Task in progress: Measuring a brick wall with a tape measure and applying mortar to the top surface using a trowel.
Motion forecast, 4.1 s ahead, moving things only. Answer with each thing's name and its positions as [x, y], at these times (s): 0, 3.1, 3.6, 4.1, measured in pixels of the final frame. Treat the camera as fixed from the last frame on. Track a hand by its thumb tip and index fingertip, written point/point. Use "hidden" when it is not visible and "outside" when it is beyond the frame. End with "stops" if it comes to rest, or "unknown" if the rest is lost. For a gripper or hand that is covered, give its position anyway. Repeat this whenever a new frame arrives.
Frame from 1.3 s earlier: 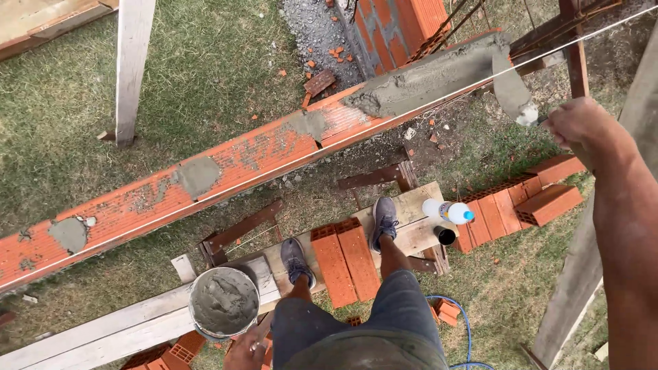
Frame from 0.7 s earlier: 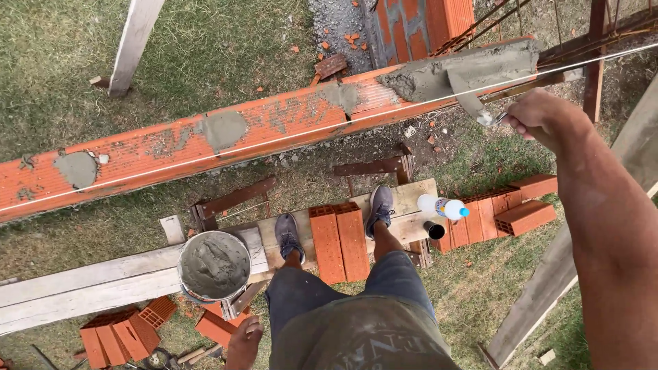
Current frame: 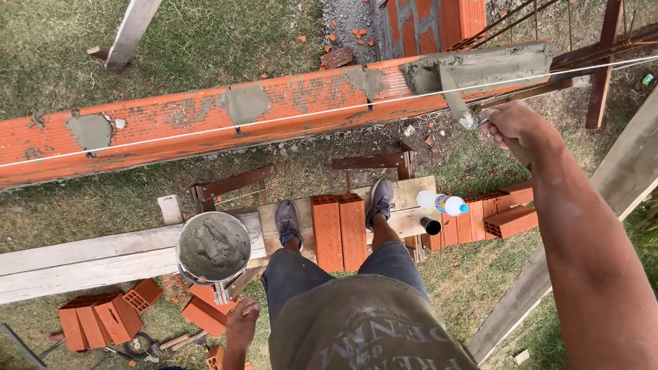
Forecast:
metal masonry trowel: [458, 104] [528, 37] [405, 58] hidden
left hand: [257, 305]/[255, 298] [287, 308]/[281, 303] [288, 344]/[282, 338] [231, 295]/[227, 285]
right hand: [486, 120]/[480, 132] [566, 40]/[578, 39] [436, 41]/[448, 47] [247, 113]/[244, 123]

